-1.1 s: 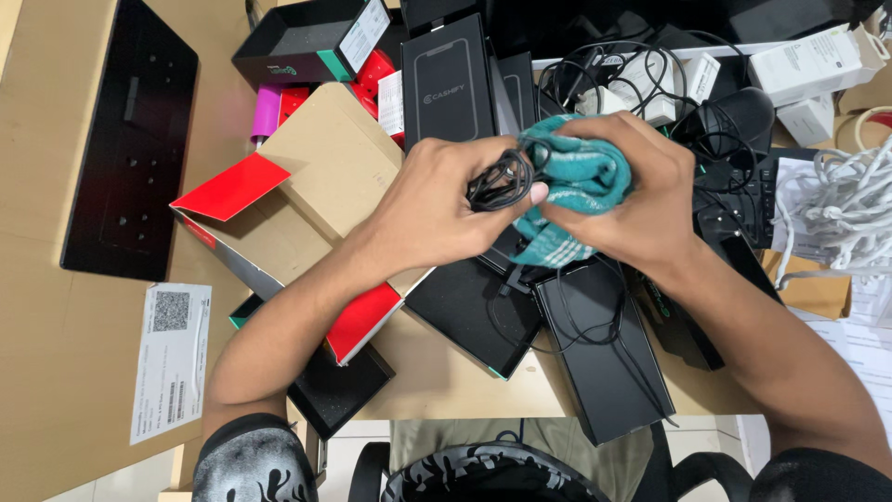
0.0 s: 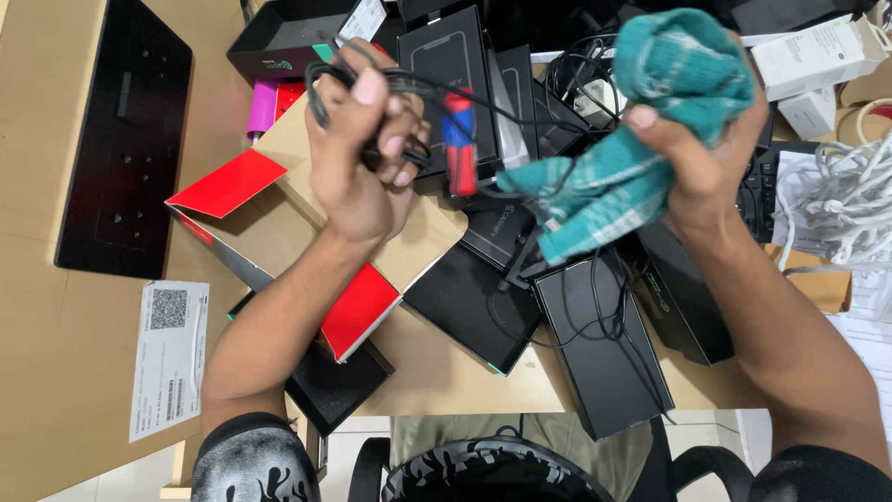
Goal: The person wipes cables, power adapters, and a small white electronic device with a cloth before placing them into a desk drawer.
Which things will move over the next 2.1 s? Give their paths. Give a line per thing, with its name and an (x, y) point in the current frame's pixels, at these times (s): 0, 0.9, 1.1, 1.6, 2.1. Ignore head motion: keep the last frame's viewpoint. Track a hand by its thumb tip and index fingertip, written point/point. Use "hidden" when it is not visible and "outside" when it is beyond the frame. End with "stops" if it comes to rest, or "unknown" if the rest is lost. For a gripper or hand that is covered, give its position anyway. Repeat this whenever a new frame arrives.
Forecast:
teal checked cloth: (648, 125) (572, 264) (566, 293) (568, 262) (583, 232)
red and blue fingerprint scanner with black USB cable: (443, 132) (514, 230) (537, 202) (560, 178) (541, 184)
left hand: (365, 79)/(375, 108) (508, 140)/(497, 138) (515, 136)/(487, 114) (538, 182)/(498, 145) (526, 191)/(510, 168)
right hand: (636, 117)/(666, 50) (538, 252)/(520, 207) (551, 230)/(522, 191) (561, 204)/(539, 149) (579, 157)/(562, 124)

